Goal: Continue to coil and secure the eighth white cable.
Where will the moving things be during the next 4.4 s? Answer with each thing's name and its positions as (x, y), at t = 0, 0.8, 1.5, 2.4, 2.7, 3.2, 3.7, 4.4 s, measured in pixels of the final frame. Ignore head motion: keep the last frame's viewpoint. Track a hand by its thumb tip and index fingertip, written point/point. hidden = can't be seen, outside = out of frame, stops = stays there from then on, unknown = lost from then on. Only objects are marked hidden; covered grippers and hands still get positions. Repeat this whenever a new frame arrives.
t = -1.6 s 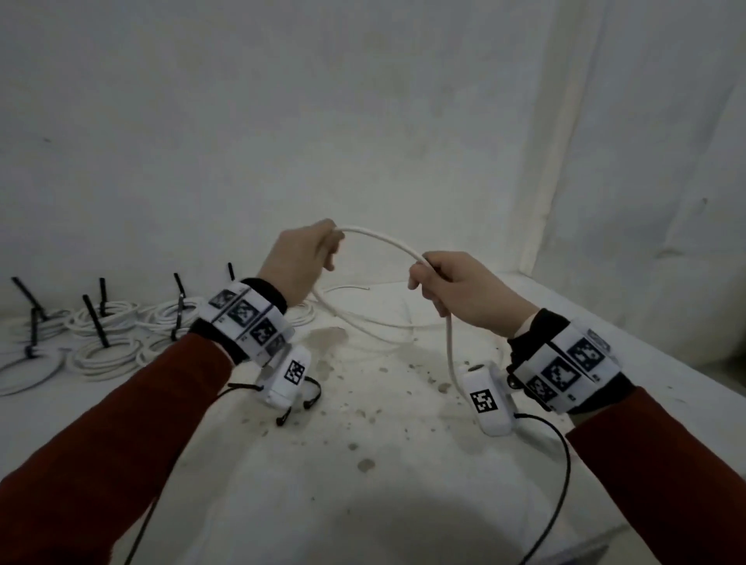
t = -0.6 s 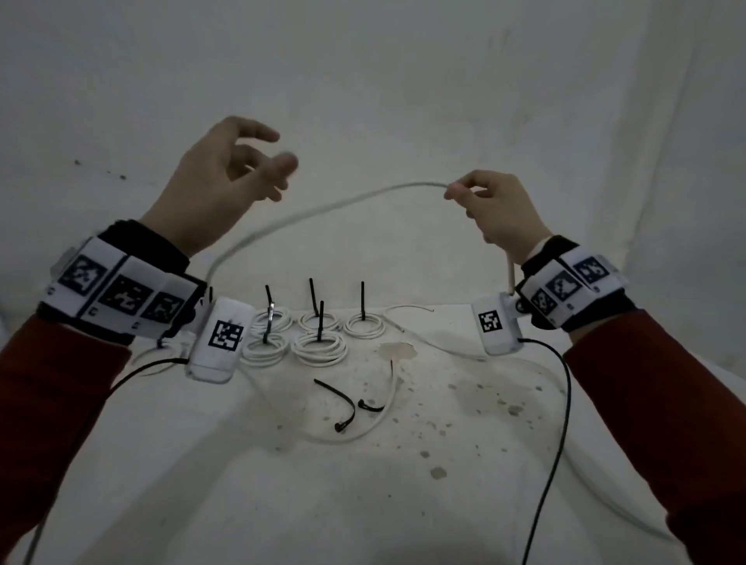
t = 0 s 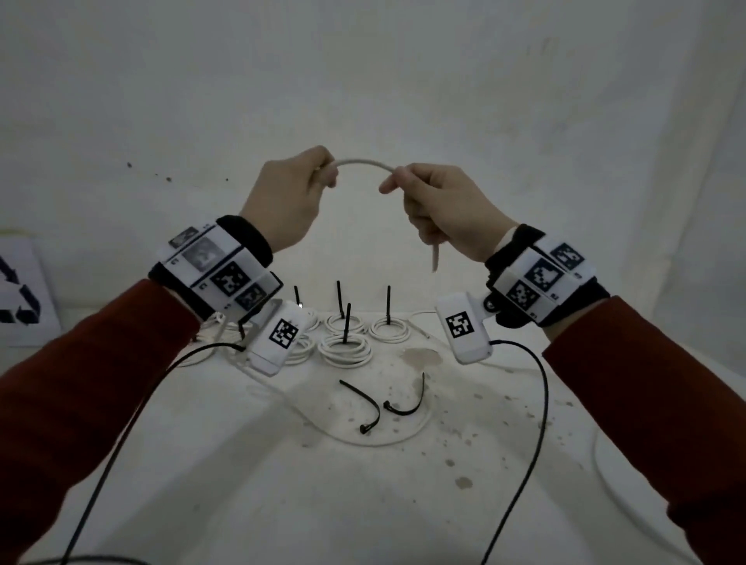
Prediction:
white cable: (356, 161) (452, 277) (477, 235) (547, 179) (505, 243) (487, 180) (466, 213) (388, 260)
left hand: (334, 161)/(330, 179) (404, 296)/(394, 297) (414, 245)/(431, 259) (502, 306)/(498, 310) (481, 263)/(471, 264) (420, 248)/(441, 235) (382, 319)/(405, 302) (356, 252)/(383, 262)
right hand: (399, 169)/(386, 193) (476, 180)/(464, 177) (542, 228)/(560, 277) (498, 236)/(499, 251) (490, 267)/(533, 309) (596, 149)/(605, 212) (437, 242)/(445, 275) (417, 212)/(416, 289)

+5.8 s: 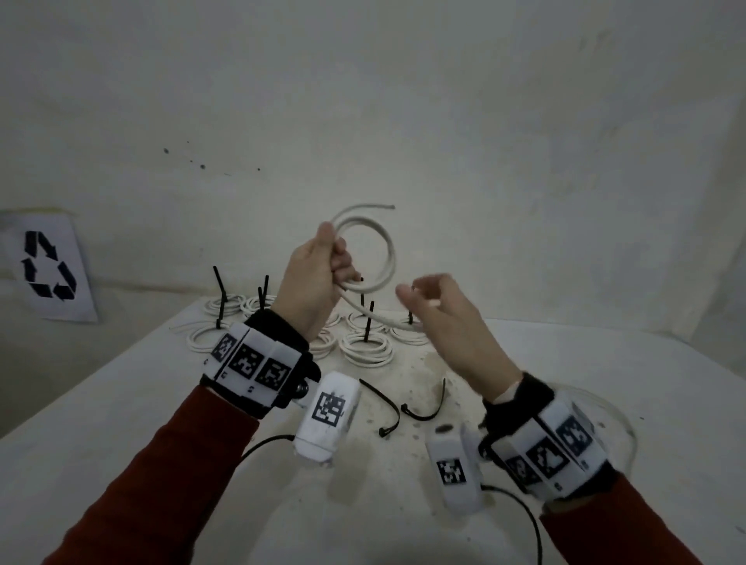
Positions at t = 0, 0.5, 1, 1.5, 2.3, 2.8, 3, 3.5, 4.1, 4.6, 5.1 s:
white cable: (364, 253) (378, 239) (391, 265) (393, 302) (384, 325) (386, 354) (383, 370) (360, 370) (357, 338) (378, 335) (391, 340)
black zip tie: (434, 414) (434, 414) (434, 414) (434, 414) (434, 414) (434, 414) (434, 414) (413, 413) (398, 320) (387, 295) (390, 293)
left hand: (326, 223)/(344, 249) (327, 221)/(353, 247) (342, 235)/(360, 263) (360, 288)/(372, 259) (363, 296)/(379, 307) (385, 299)/(390, 321) (384, 314)/(382, 334) (354, 332)/(353, 345) (345, 307)/(344, 318) (369, 297)/(370, 306) (390, 311)/(386, 316)
right hand: (400, 284)/(409, 279) (425, 277)/(420, 274) (414, 286)/(403, 258) (427, 294)/(418, 279) (404, 294)/(399, 288) (398, 314)/(392, 312) (391, 328)/(386, 328) (409, 423)/(417, 410) (398, 330)/(402, 326) (382, 305)/(385, 298) (393, 306)/(393, 303)

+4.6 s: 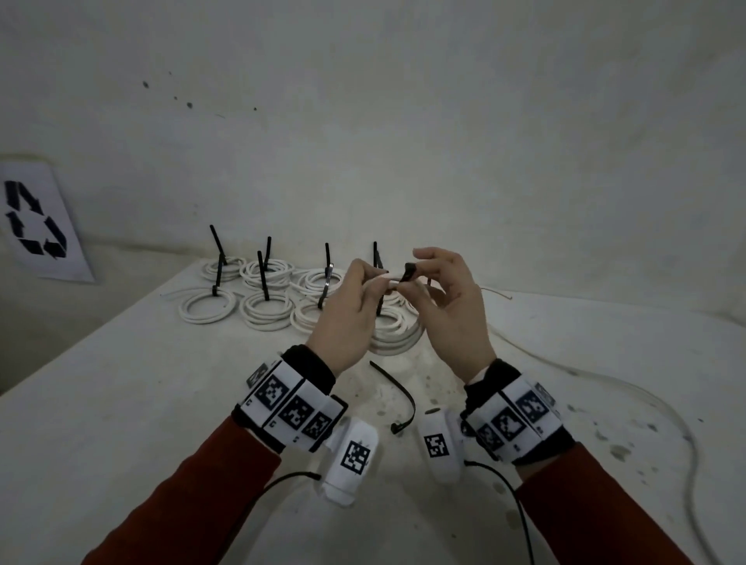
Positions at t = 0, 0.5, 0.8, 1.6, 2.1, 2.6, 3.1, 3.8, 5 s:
white cable: (394, 320) (409, 326) (408, 326) (407, 323) (405, 329) (395, 335) (388, 328) (375, 286) (369, 276)
black zip tie: (408, 273) (416, 255) (417, 251) (405, 259) (407, 264) (400, 277) (404, 275) (401, 269) (382, 271)
left hand: (384, 273)/(385, 282) (410, 290)/(404, 296) (408, 292)/(406, 294) (409, 296)/(413, 287) (412, 302)/(416, 297) (408, 308)/(408, 301) (398, 302)/(399, 296) (389, 291)/(385, 280) (384, 275)/(385, 266)
right hand: (400, 283)/(405, 275) (413, 284)/(414, 281) (412, 282)/(429, 265) (431, 270)/(428, 259) (431, 272)/(419, 265) (416, 277)/(422, 292) (419, 276)/(413, 269) (408, 275)/(406, 305) (399, 282)/(380, 291)

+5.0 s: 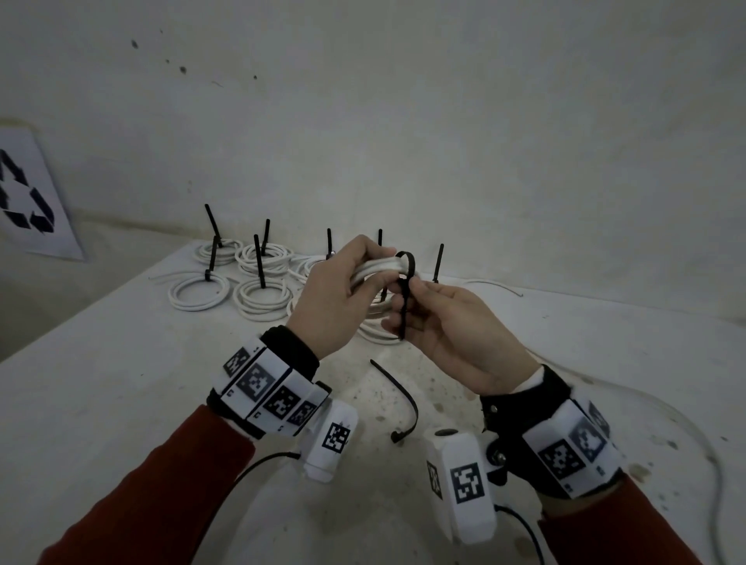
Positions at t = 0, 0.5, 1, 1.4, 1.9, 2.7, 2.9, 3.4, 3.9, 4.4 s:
white cable: (375, 270) (381, 271) (385, 278) (386, 284) (431, 321) (450, 313) (446, 312) (446, 319) (439, 317) (451, 311)
black zip tie: (404, 285) (409, 269) (413, 281) (408, 290) (436, 288) (464, 283) (462, 281) (456, 287) (450, 285) (462, 284)
left hand: (392, 270)/(394, 260) (395, 275)/(403, 254) (398, 285)/(412, 256) (386, 266)/(391, 258) (412, 308)/(414, 309) (425, 289)/(447, 300) (422, 273)/(455, 300) (433, 314)/(438, 317) (419, 324)/(427, 319) (436, 322)/(437, 316)
right hand: (409, 278)/(387, 287) (416, 266)/(401, 285) (417, 270)/(429, 292) (438, 259)/(420, 290) (448, 316)/(452, 315) (473, 315)/(475, 312) (466, 313)/(471, 312) (462, 319)/(466, 315) (451, 320)/(459, 317) (462, 317)/(468, 313)

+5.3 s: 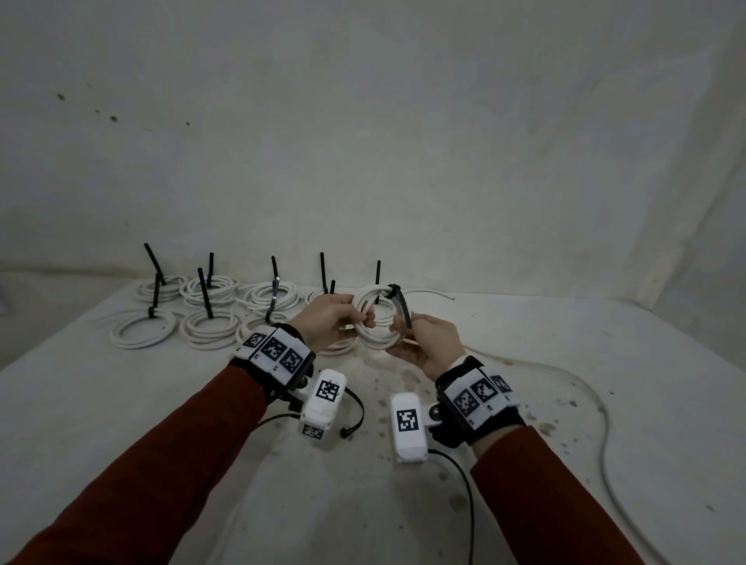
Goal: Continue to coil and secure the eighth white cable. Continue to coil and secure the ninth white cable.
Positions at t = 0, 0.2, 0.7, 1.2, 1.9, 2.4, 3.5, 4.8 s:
white cable: (380, 317) (378, 318) (377, 324) (377, 331) (389, 329) (387, 326) (395, 348) hidden
black zip tie: (400, 299) (397, 297) (390, 302) (396, 303) (402, 303) (402, 295) (393, 324) hidden
white cable: (583, 381) (583, 381) (583, 381) (583, 381) (583, 381) (583, 381) (583, 381) (523, 292)
left hand: (359, 321)/(373, 317) (365, 315)/(369, 317) (367, 306)/(368, 319) (370, 307)/(374, 323) (377, 306)/(376, 317) (378, 297)/(377, 315) (387, 337)/(371, 339) (527, 311)/(523, 330)
right hand: (397, 328)/(396, 323) (392, 325)/(395, 324) (389, 330)/(393, 326) (390, 332)/(392, 334) (401, 331)/(405, 332) (400, 324)/(404, 328) (429, 340)/(434, 346) (585, 313)/(584, 347)

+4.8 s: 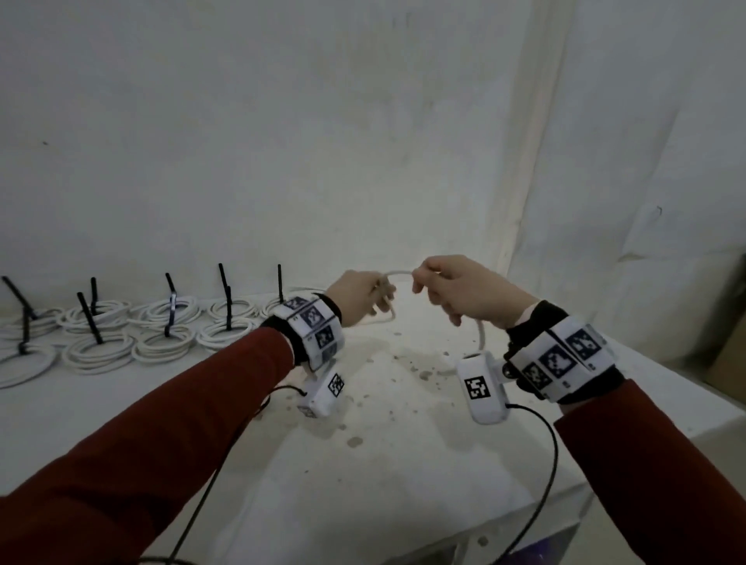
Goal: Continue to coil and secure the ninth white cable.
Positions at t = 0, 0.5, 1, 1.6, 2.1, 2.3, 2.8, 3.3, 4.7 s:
white cable: (400, 273) (359, 200) (332, 158) (399, 285) (416, 187) (445, 116) (452, 154) (453, 119) (332, 188)
left hand: (389, 281)/(390, 296) (311, 180)/(312, 184) (290, 241)/(292, 249) (351, 294)/(350, 304) (369, 181)/(384, 193) (385, 170)/(409, 155) (421, 224)/(436, 205) (404, 205)/(398, 211) (218, 329)/(264, 279)
right hand: (414, 270)/(417, 294) (420, 232)/(443, 272) (448, 130)/(433, 102) (401, 221)/(390, 226) (447, 191)/(450, 233) (515, 114)/(492, 139) (491, 64)/(462, 69) (403, 154)/(425, 204) (382, 146)/(376, 164)

